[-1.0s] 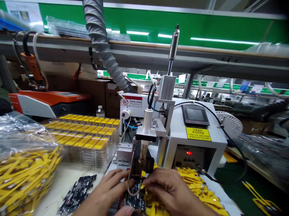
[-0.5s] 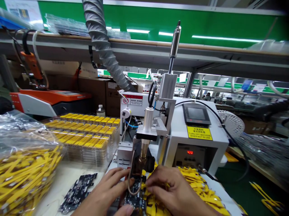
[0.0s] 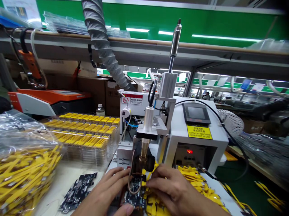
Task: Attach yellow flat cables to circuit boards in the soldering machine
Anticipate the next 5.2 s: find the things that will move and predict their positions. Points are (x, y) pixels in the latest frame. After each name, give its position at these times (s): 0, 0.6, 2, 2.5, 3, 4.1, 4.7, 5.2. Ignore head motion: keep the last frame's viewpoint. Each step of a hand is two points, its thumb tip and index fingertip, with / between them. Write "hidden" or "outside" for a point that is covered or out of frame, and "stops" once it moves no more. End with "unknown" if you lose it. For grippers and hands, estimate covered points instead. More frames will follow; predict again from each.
black circuit board panel: (135, 194) (135, 194) (136, 195) (134, 194) (134, 195) (137, 185) stops
left hand: (127, 205)/(136, 178) (126, 205)/(136, 178) (127, 205)/(135, 176) (121, 200)/(136, 189) (118, 215)/(129, 178) (129, 193)/(139, 178) (125, 195)/(138, 180) (124, 195)/(138, 182)
right hand: (154, 187)/(143, 186) (156, 187)/(145, 188) (155, 185)/(146, 186) (195, 173)/(190, 180) (186, 173)/(184, 179) (153, 188)/(144, 189) (151, 186)/(141, 188) (155, 188)/(144, 191)

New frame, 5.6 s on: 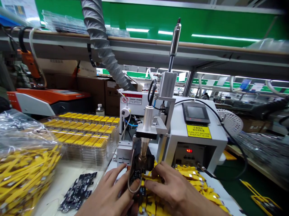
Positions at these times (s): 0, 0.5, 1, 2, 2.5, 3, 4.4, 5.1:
left hand: (125, 193)/(139, 180) (128, 191)/(141, 187) (129, 190)/(142, 186) (129, 193)/(136, 175) (127, 193)/(136, 175) (127, 192)/(136, 175) (127, 191)/(137, 174) (127, 191)/(134, 172)

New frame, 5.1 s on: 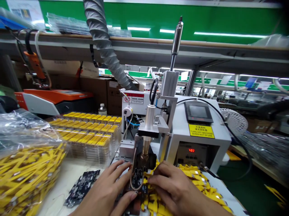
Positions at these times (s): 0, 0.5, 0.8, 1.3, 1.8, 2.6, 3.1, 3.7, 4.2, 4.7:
black circuit board panel: (84, 187) (84, 187) (84, 187) (84, 187) (84, 187) hidden hidden (136, 181) (138, 184) (139, 182)

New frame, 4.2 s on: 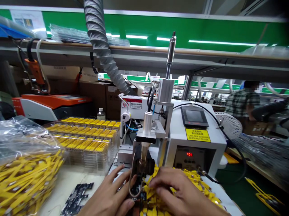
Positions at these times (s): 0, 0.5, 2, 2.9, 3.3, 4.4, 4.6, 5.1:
left hand: (129, 197)/(139, 177) (130, 198)/(140, 183) (131, 195)/(141, 190) (130, 198)/(137, 180) (131, 198)/(138, 181) (130, 197)/(137, 180) (128, 196)/(139, 189) (131, 198)/(141, 190)
right hand: (159, 186)/(150, 189) (155, 189)/(144, 190) (156, 191)/(144, 192) (158, 192)/(146, 193) (158, 192)/(147, 194) (154, 191)/(147, 192) (155, 191)/(146, 192) (157, 189)/(147, 192)

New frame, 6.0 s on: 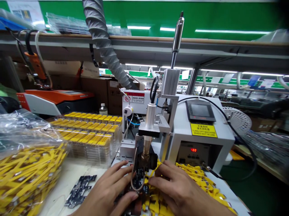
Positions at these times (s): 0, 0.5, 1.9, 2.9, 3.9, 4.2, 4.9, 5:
black circuit board panel: (139, 181) (138, 182) (138, 182) (138, 190) stops
left hand: (132, 189)/(140, 174) (131, 190)/(140, 174) (132, 189)/(138, 172) (134, 201)/(136, 179) (133, 202)/(139, 179) (132, 201)/(144, 181) (133, 203)/(141, 179) (132, 202)/(140, 179)
right hand: (159, 183)/(149, 185) (158, 185)/(150, 188) (160, 185)/(156, 186) (157, 177)/(152, 179) (157, 185)/(145, 187) (158, 186)/(146, 187) (157, 183)/(147, 186) (156, 182)/(147, 186)

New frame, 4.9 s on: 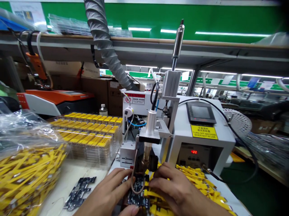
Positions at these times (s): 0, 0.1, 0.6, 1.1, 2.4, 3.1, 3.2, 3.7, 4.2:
black circuit board panel: (80, 193) (80, 193) (80, 193) (80, 193) (84, 192) (130, 195) (133, 196) (139, 194) (139, 194)
yellow flat cable: hidden hidden hidden hidden hidden hidden (154, 184) (148, 183) (148, 182)
left hand: (133, 206)/(142, 181) (133, 205)/(141, 181) (131, 205)/(141, 178) (132, 205)/(140, 181) (72, 198)/(96, 173) (125, 201)/(139, 168) (132, 203)/(142, 165) (138, 203)/(143, 178) (129, 199)/(141, 178)

